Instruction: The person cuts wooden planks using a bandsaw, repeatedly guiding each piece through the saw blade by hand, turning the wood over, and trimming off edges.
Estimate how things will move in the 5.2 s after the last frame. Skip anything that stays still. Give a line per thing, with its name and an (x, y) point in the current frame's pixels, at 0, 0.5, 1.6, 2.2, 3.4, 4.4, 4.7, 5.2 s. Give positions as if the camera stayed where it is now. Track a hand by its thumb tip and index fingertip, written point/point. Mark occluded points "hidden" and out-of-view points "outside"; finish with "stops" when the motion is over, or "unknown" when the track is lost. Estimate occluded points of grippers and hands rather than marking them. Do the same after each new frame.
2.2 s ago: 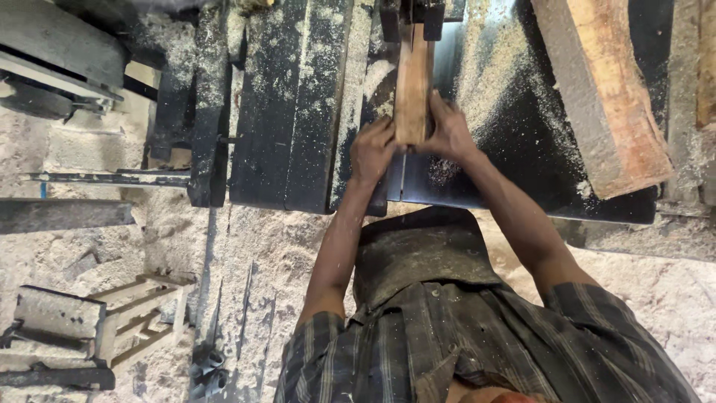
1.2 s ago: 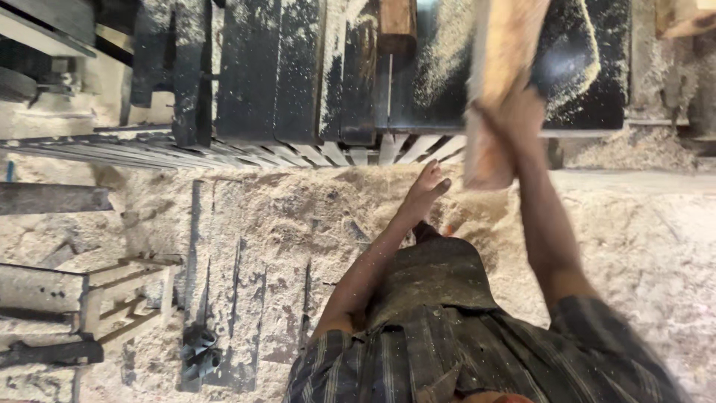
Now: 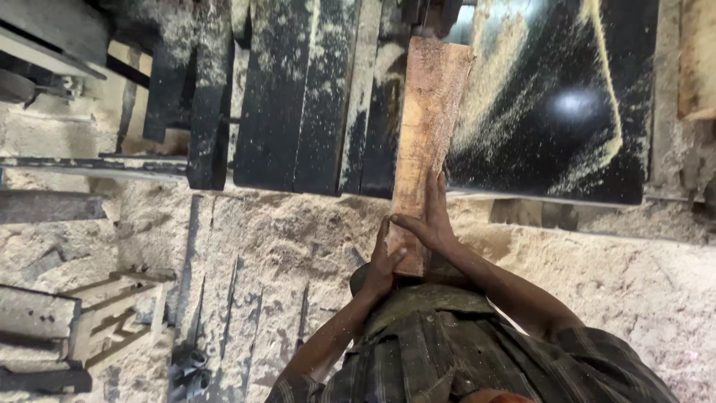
narrow tan wooden plank: (413, 77) (413, 77) (413, 77) (413, 77) (401, 151) (418, 76) (418, 83) (422, 59)
reddish plank with grey bark: (427, 151) (434, 95) (455, 60) (454, 19) hidden (581, 69) stops
left hand: (400, 247)/(385, 219) (411, 202)/(390, 169) (426, 184)/(407, 142) (426, 98)/(418, 50) (409, 270)/(388, 240) (412, 165)/(405, 152) (404, 165)/(401, 152) (410, 106)/(412, 105)
right hand: (395, 220)/(436, 171) (396, 172)/(435, 128) (444, 161)/(449, 134) (454, 57)/(459, 38) (383, 242)/(417, 200) (401, 137)/(427, 102) (418, 168)/(427, 146) (429, 107)/(430, 99)

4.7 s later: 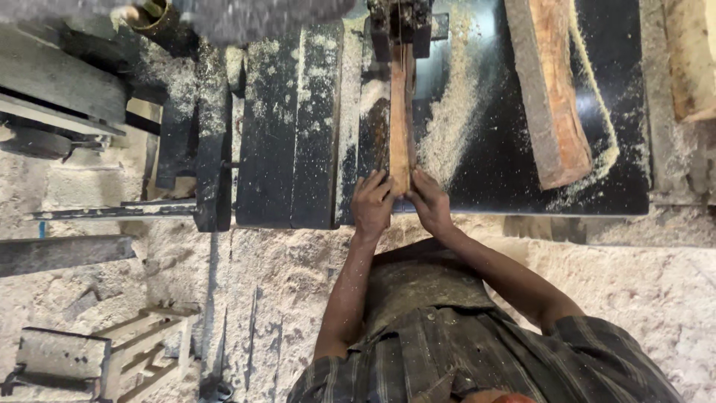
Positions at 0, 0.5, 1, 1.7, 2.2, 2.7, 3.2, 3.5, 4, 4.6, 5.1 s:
narrow tan wooden plank: (401, 112) (403, 90) (399, 65) hidden hidden hidden hidden hidden hidden hidden hidden
reddish plank with grey bark: (550, 87) (550, 87) (533, 93) (417, 230) (391, 155) (399, 146) (411, 137) (411, 100) (423, 77) (528, 79) (528, 79)
yellow plank with a dark knot: hidden hidden hidden hidden hidden hidden hidden hidden hidden (669, 73) (609, 109)
left hand: (395, 189)/(391, 177) (396, 133)/(398, 132) (402, 194)/(381, 161) (414, 332)/(402, 288) (425, 287)/(380, 231) (427, 265)/(388, 209) (414, 254)/(391, 207) (416, 206)/(395, 163) (409, 133)/(402, 105) (386, 208)/(366, 176) (402, 212)/(377, 180)
right hand: (409, 191)/(414, 169) (414, 132)/(415, 125) (517, 103)/(558, 52) (389, 308)/(428, 248) (385, 239)/(419, 183) (389, 216)/(422, 163) (424, 217)/(423, 197) (425, 171)/(424, 154) (422, 108)/(423, 94) (641, 100)/(711, 70) (554, 136)/(600, 112)

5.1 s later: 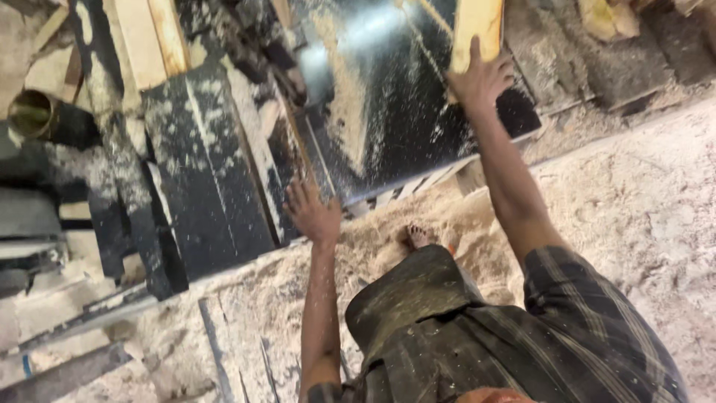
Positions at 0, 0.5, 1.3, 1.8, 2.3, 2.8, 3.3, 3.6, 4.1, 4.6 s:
reddish plank with grey bark: (375, 41) (375, 41) (375, 41) (375, 41) (375, 41) (375, 41) (363, 44) (362, 101) (272, 201) (233, 160)
yellow plank with a dark knot: (478, 34) (357, 241) (242, 198) (219, 153) (183, 133) (176, 90) (206, 123) stops
left hand: (338, 197)/(302, 177) (401, 291)/(397, 267) (345, 276)/(328, 255) (326, 245)/(304, 227) (313, 208)/(296, 193) (279, 132)/(270, 125) (317, 206)/(283, 185) (374, 236)/(348, 213) (361, 288)/(345, 254) (328, 228)/(287, 205)
right hand: (448, 73)/(479, 36) (406, 315)/(425, 254) (342, 283)/(348, 208) (332, 242)/(333, 175) (316, 208)/(315, 132) (290, 135)/(287, 58) (376, 50)/(390, 12) (388, 115)/(401, 96) (309, 254)/(328, 198) (292, 200)/(305, 146)

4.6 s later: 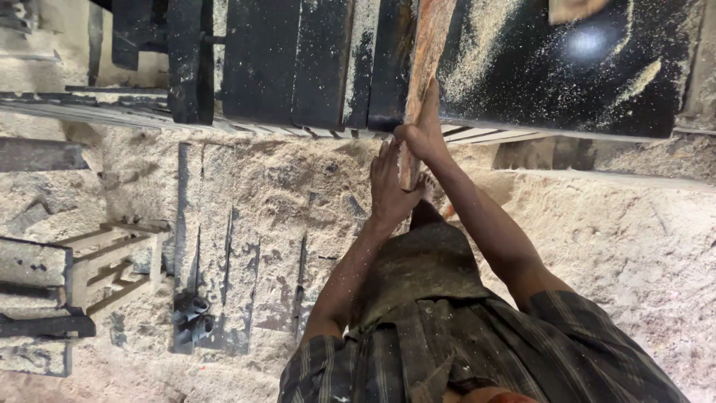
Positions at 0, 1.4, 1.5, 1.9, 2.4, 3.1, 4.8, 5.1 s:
reddish plank with grey bark: (425, 73) (419, 98) (420, 80) (417, 49) (424, 78) (426, 10) (454, 57) (454, 57)
left hand: (427, 184)/(395, 140) (404, 203)/(409, 197) (403, 184)/(404, 185) (406, 158)/(407, 148) (415, 183)/(399, 162) (428, 92)/(402, 84) (377, 173)/(377, 154) (379, 137)/(369, 119)
right hand: (399, 135)/(440, 80) (403, 152)/(442, 119) (402, 131)/(439, 98) (404, 98)/(439, 63) (403, 144)/(432, 120) (397, 56)/(426, 26) (381, 207)/(393, 169) (422, 209)/(420, 180)

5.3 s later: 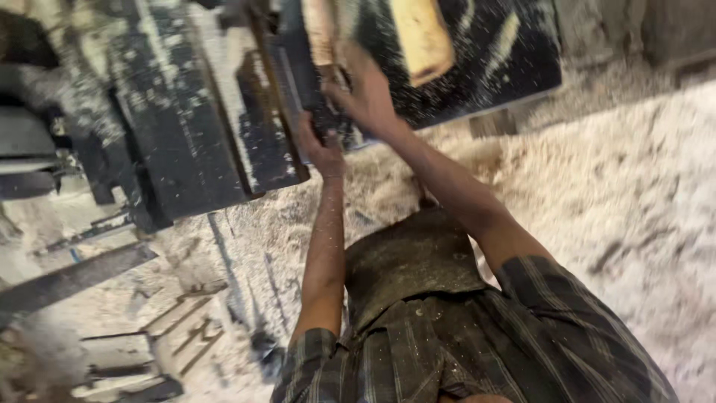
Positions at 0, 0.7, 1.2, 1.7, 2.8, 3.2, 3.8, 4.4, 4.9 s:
reddish plank with grey bark: (328, 34) (372, 92) (365, 93) (375, 54) (330, 56) (324, 32) (325, 49) outside outside
yellow plank with a dark knot: (421, 38) (421, 38) (421, 38) (421, 38) (421, 38) (421, 38) (421, 38) (421, 38) outside
left hand: (333, 131)/(307, 112) (353, 150)/(360, 129) (346, 179)/(359, 161) (374, 107)/(372, 105) (380, 171)/(336, 148) (372, 154)/(334, 121) (370, 149)/(336, 129) (353, 64)/(317, 36) (377, 144)/(337, 115)
right hand: (330, 88)/(346, 58) (390, 106)/(397, 91) (358, 94)/(371, 76) (395, 26)/(392, 45) (319, 94)/(349, 34) (312, 70)/(344, 11) (358, 150)/(368, 122) (340, 59)/(347, 29) outside

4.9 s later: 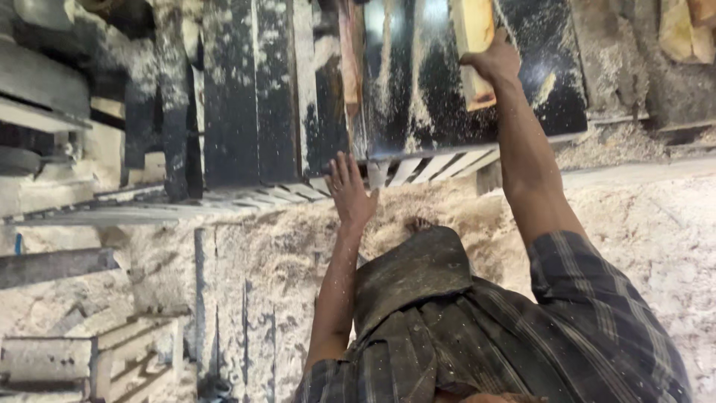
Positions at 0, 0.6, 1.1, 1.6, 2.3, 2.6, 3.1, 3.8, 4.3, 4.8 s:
yellow plank with a dark knot: (477, 47) (397, 182) (352, 156) (348, 118) (347, 106) (347, 84) (370, 79) outside stops
pale rough wooden plank: hidden hidden hidden hidden hidden hidden hidden hidden outside (649, 66)
left hand: (379, 189)/(349, 155) (413, 295)/(391, 249) (377, 264)/(365, 244) (377, 226)/(365, 210) (365, 206)/(359, 194) (365, 184)/(356, 171) (357, 150)/(358, 139) (350, 170)/(329, 146) (350, 172)/(327, 150) (350, 167)/(333, 143)
right hand: (458, 64)/(502, 27) (388, 267)/(427, 215) (354, 241)/(391, 186) (354, 202)/(390, 150) (363, 180)/(389, 155) (359, 157)/(382, 133) (363, 122)/(384, 100) (631, 72)/(681, 55) outside (636, 62)/(665, 48)

